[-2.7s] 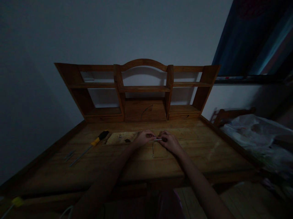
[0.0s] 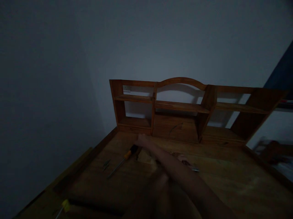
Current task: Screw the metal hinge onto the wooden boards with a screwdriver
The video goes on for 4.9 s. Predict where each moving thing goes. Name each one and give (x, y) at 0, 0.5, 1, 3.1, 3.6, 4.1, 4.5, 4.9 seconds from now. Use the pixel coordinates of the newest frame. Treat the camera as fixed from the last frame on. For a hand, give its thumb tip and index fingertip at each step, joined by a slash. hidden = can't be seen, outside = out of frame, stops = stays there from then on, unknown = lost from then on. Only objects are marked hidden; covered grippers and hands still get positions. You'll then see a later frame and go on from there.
yellow and black screwdriver: (128, 155) (128, 150) (186, 121) (205, 143) stops
right hand: (131, 141)/(135, 139) (128, 137)/(129, 137) (187, 114)/(183, 113) (203, 139)/(203, 136) (199, 142)/(200, 138) (201, 141)/(202, 138) (202, 144)/(201, 137) (205, 143)/(203, 139)

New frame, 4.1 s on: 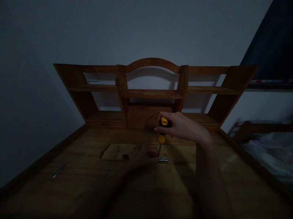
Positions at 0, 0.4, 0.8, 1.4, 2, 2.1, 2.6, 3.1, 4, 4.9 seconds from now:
right hand: (158, 130)/(161, 126) (160, 133)/(161, 126) (163, 132)/(163, 127) (163, 130)/(167, 125) (162, 130)/(164, 126) (162, 131)/(164, 126) (164, 133)/(164, 128) (161, 132)/(163, 126) (161, 132)/(160, 125) (164, 130)/(166, 126)

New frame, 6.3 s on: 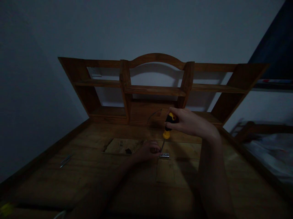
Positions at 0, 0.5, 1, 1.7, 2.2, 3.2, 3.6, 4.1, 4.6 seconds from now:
left hand: (163, 154)/(159, 154) (162, 154)/(159, 154) (162, 154)/(160, 154) (162, 154)/(158, 153) (162, 154)/(158, 154) (162, 159)/(160, 152) (160, 160)/(161, 146) stops
right hand: (167, 124)/(172, 121) (168, 124)/(172, 121) (163, 125)/(169, 121) (160, 126)/(161, 120) (162, 125)/(161, 121) (159, 120)/(162, 119) (158, 121)/(161, 116) (162, 121)/(164, 122) (164, 122)/(163, 121)

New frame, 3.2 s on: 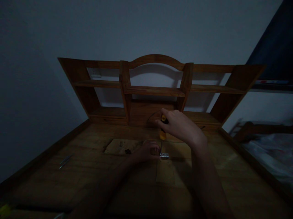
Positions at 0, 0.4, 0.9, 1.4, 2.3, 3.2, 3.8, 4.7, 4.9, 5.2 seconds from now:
left hand: (161, 159)/(159, 153) (160, 160)/(161, 147) stops
right hand: (159, 121)/(162, 119) (158, 122)/(160, 116) (162, 122)/(163, 123) (163, 123)/(163, 122) (162, 128)/(165, 123) (164, 127)/(164, 124) (163, 128)/(165, 124) (161, 130)/(162, 122) (164, 132)/(160, 121) (162, 131)/(164, 122)

